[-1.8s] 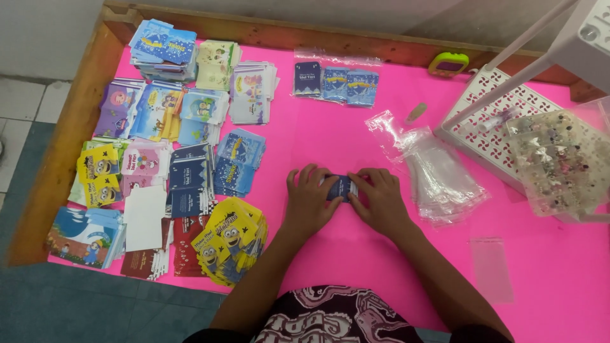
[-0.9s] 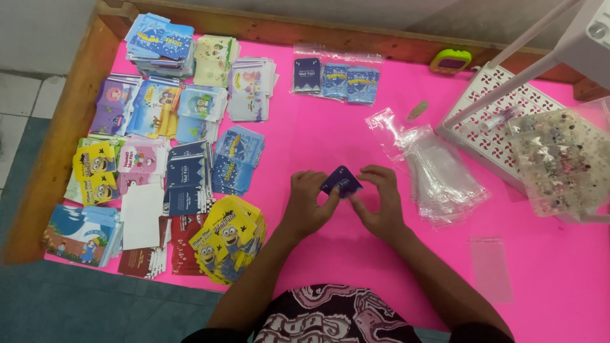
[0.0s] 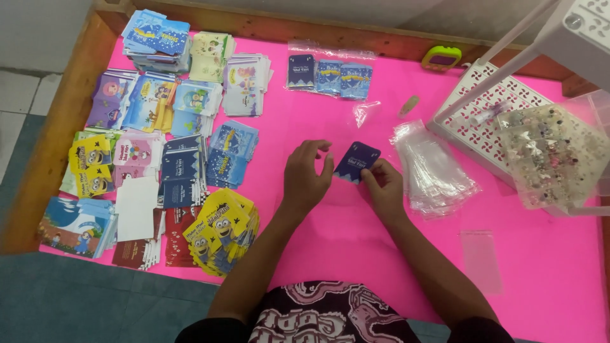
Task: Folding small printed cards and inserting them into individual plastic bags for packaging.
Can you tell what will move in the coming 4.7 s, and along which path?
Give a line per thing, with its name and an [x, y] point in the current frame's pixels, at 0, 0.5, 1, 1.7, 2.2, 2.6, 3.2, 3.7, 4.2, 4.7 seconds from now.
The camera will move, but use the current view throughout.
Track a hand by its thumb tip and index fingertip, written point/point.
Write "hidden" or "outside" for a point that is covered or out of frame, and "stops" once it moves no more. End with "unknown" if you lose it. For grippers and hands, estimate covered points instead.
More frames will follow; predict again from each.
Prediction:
navy printed card envelope: [356, 162] [378, 156] [359, 170] [371, 161] [360, 178] [365, 163] [380, 155] [376, 150] [383, 150] [374, 158]
clear plastic bag: [360, 122] [357, 134] [346, 152] [345, 154] [346, 164] [345, 169] [355, 172] [351, 177] [350, 177] [349, 182]
left hand: [329, 155]/[330, 146] [358, 133]/[357, 131] [337, 160]/[339, 155] [341, 161]/[343, 158] [342, 161]/[350, 161] [337, 158]/[351, 163] [355, 172]/[358, 171] [355, 172]/[359, 170] [353, 173]/[357, 171] [357, 179]/[358, 178]
right hand: [364, 169]/[363, 172] [380, 164]/[381, 166] [366, 173]/[363, 171] [370, 163]/[368, 160] [357, 179]/[356, 179] [368, 167]/[367, 167] [377, 161]/[377, 162] [376, 161]/[376, 164] [381, 159]/[379, 158] [376, 164]/[375, 160]

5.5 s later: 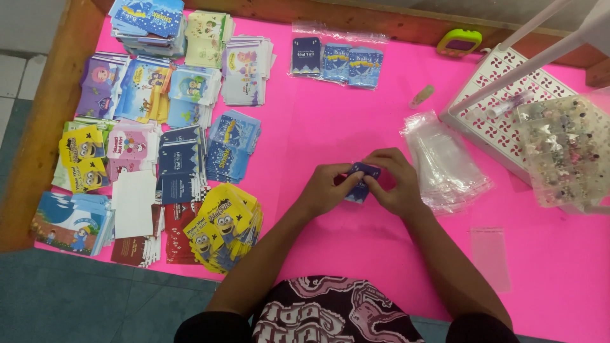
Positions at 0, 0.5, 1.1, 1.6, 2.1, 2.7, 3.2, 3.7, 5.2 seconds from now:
navy printed card envelope: [360, 182] [360, 184] [349, 152] [343, 60] [334, 59] stops
clear plastic bag: [358, 185] [360, 180] [350, 148] [344, 55] [336, 54] stops
left hand: [362, 175]/[364, 183] [358, 170]/[360, 157] [332, 149]/[323, 136] [336, 158]/[336, 145] [336, 160]/[337, 150] [342, 165]/[345, 162] [344, 167]/[345, 163] [342, 164]/[345, 162] [174, 172]/[170, 172]
right hand: [363, 176]/[365, 160] [362, 171]/[367, 163] [358, 163]/[359, 156] [348, 69]/[346, 60] [343, 89]/[335, 79] [354, 160]/[349, 154] [351, 162]/[347, 157] [351, 163]/[347, 155] [347, 164]/[343, 159]

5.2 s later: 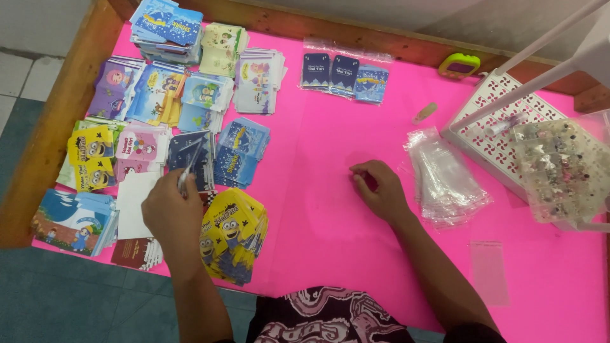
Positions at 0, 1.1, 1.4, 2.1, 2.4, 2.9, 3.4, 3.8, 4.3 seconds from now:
navy card with white back: [190, 167] [354, 168] [350, 162] [352, 154] stops
left hand: [188, 176]/[183, 176] [349, 160]/[343, 138] [368, 202]/[362, 182] [344, 178]/[343, 176] [343, 178]/[343, 175] [344, 179]/[342, 176] [344, 178]/[343, 175] [344, 177]/[343, 172] [338, 175]/[343, 171]
right hand: [355, 175]/[352, 170] [377, 169]/[368, 168] [376, 168]/[370, 160] [356, 181]/[355, 175] [355, 181]/[356, 175] [354, 179]/[356, 176] [353, 179]/[357, 173] stops

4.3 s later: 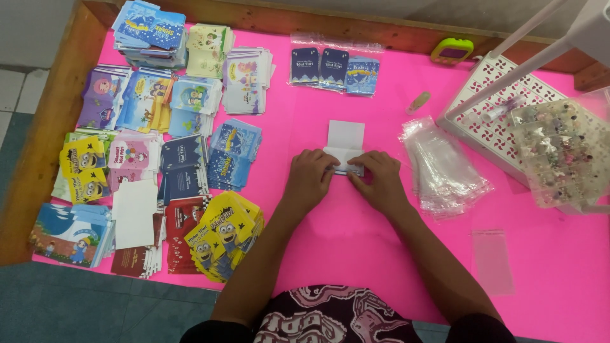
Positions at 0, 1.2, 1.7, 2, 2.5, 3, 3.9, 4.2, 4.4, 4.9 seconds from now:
right hand: [349, 174]/[350, 164] [360, 177]/[352, 167] [357, 176]/[352, 166] [351, 174]/[351, 164] [357, 177]/[352, 164] [351, 175]/[351, 161] [350, 176]/[351, 159] [355, 178]/[351, 159] [360, 180]/[351, 161] [361, 185]/[346, 157]

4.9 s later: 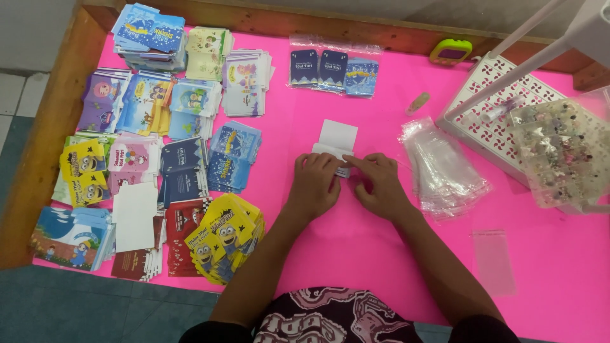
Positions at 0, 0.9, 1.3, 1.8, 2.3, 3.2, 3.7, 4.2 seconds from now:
navy card with white back: [335, 148] [347, 153] [356, 159] stops
left hand: [336, 178]/[343, 166] [339, 190]/[339, 180] [337, 177]/[331, 176] [339, 176]/[329, 174] [339, 174]/[330, 164] [336, 173]/[330, 162] stops
right hand: [361, 186]/[346, 159] [352, 180]/[349, 176] [348, 179]/[347, 174] [349, 176]/[351, 173] [350, 175]/[351, 173] [355, 177]/[352, 172] stops

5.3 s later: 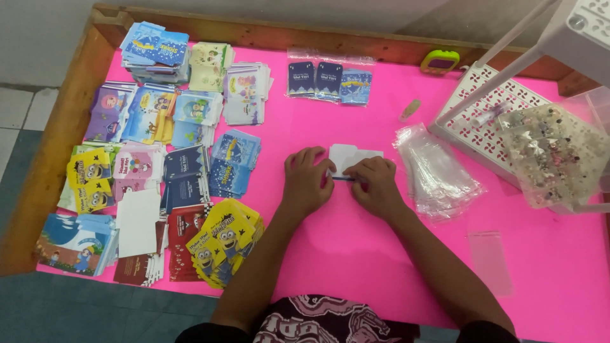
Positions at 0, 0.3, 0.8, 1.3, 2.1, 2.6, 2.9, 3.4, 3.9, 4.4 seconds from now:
left hand: [328, 178]/[332, 173] [328, 178]/[331, 172] [330, 176]/[331, 171] [331, 175]/[331, 171] [331, 176]/[331, 171] [336, 177]/[330, 171] [338, 175]/[332, 171] [332, 173]/[331, 169] [331, 174]/[334, 158] [333, 169]/[335, 162]

